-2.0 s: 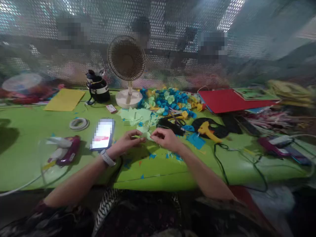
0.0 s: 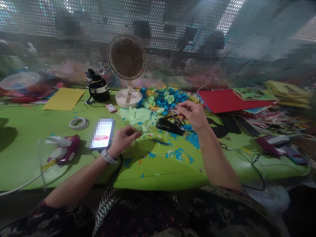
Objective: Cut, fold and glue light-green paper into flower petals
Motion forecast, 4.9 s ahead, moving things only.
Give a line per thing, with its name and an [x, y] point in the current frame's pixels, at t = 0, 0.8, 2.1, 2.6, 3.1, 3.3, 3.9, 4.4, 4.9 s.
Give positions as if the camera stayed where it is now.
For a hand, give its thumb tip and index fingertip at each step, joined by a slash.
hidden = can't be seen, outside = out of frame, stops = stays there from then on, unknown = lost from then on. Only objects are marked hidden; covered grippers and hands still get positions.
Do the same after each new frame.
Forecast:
yellow hot glue gun: [207, 131] [207, 131] [207, 131] [207, 131] [207, 131] [207, 131] [207, 131] [207, 131] [198, 128]
thin stick: [173, 110] [177, 119] hidden hidden hidden hidden hidden hidden hidden
left hand: [141, 134]/[137, 134] [141, 134]/[136, 134] [138, 129]/[134, 129] [139, 129]/[137, 130] [141, 132]/[140, 134] [142, 138]/[141, 140] [143, 139]/[139, 138] [139, 140]/[139, 139] [139, 138]/[140, 138]
right hand: [176, 107]/[177, 109] [180, 123]/[181, 122] [163, 140]/[160, 138] [146, 138]/[144, 134] [150, 138]/[149, 138] [150, 139]/[149, 139] [156, 137]/[154, 136] [204, 122]/[203, 119] unknown

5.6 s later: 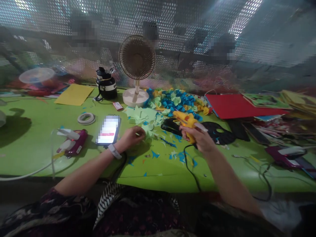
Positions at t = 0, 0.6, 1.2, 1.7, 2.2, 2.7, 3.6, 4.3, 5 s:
yellow hot glue gun: [186, 121] [163, 135] [163, 135] [164, 135] [163, 135] [163, 135] [163, 136] [162, 136] [187, 127]
right hand: [183, 128]/[184, 127] [156, 143]/[161, 141] [156, 143]/[161, 142] [157, 142]/[162, 142] [156, 143]/[161, 143] [156, 144]/[162, 143] [156, 145]/[162, 143] [156, 144]/[161, 144] [178, 132]/[186, 130]

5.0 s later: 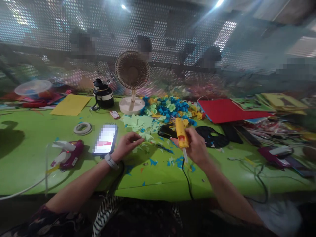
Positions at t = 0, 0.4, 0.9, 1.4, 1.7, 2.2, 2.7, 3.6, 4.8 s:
yellow hot glue gun: [181, 134] [211, 135] [209, 137] [207, 139] stops
left hand: [144, 141]/[141, 141] [143, 141]/[142, 140] [143, 139]/[141, 139] [142, 137]/[140, 137] [142, 138]/[141, 134] [146, 146]/[149, 142] [147, 146]/[148, 145] [147, 145]/[148, 145] [147, 147]/[150, 146]
right hand: [174, 139]/[182, 136] [203, 141]/[209, 138] [192, 138]/[190, 138] [150, 153]/[150, 153] [151, 149]/[151, 150] [152, 145]/[150, 146] [151, 145]/[149, 147] [150, 146]/[150, 145] [154, 143]/[153, 144]

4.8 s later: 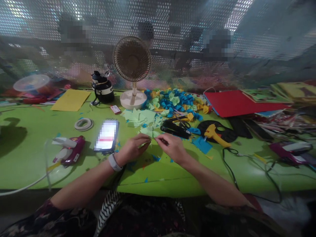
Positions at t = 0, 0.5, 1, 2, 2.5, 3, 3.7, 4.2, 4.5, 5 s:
left hand: [149, 144]/[152, 142] [149, 146]/[153, 145] [149, 146]/[153, 145] [148, 145]/[152, 143] [148, 144]/[152, 139] [147, 143]/[152, 139] [148, 144]/[144, 142] [146, 141]/[145, 138] [146, 141]/[146, 138] [147, 141]/[145, 134]
right hand: [157, 139]/[155, 140] [157, 139]/[156, 140] [157, 139]/[156, 141] [163, 152]/[159, 141] unknown

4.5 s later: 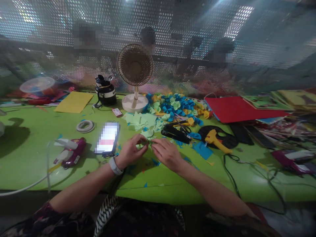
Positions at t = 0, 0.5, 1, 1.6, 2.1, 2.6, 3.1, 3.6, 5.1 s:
light-green paper flower: [149, 140] [150, 138] [151, 138] [152, 143] [152, 142] [170, 113] [167, 110] hidden hidden
left hand: [147, 145]/[146, 142] [148, 145]/[146, 137] [148, 143]/[146, 147] [144, 145]/[146, 148] [144, 144]/[145, 146] [148, 145]/[149, 145] [148, 146]/[150, 146] [147, 148]/[151, 149] [150, 145]/[153, 138]
right hand: [154, 148]/[151, 148] [157, 146]/[152, 144] [159, 146]/[157, 138] [158, 144]/[154, 144] [159, 142]/[156, 143] [177, 114]/[175, 116] [175, 109]/[175, 110] [153, 126]/[151, 121] [154, 143]/[155, 147]

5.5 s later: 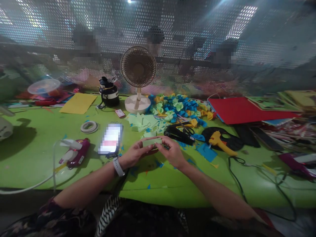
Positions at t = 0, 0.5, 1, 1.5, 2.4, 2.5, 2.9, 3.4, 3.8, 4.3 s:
light-green paper strip: [152, 142] [151, 141] [152, 144] [151, 143] [152, 141] [152, 141] [155, 139] [158, 141] [151, 136] [152, 140]
left hand: [153, 146]/[157, 138] [153, 146]/[157, 141] [153, 147]/[155, 133] [154, 146]/[154, 136] [155, 146]/[152, 134] [155, 147]/[152, 134] [152, 143]/[150, 132] [152, 144]/[151, 132] [147, 138]/[145, 127] [152, 144]/[150, 129]

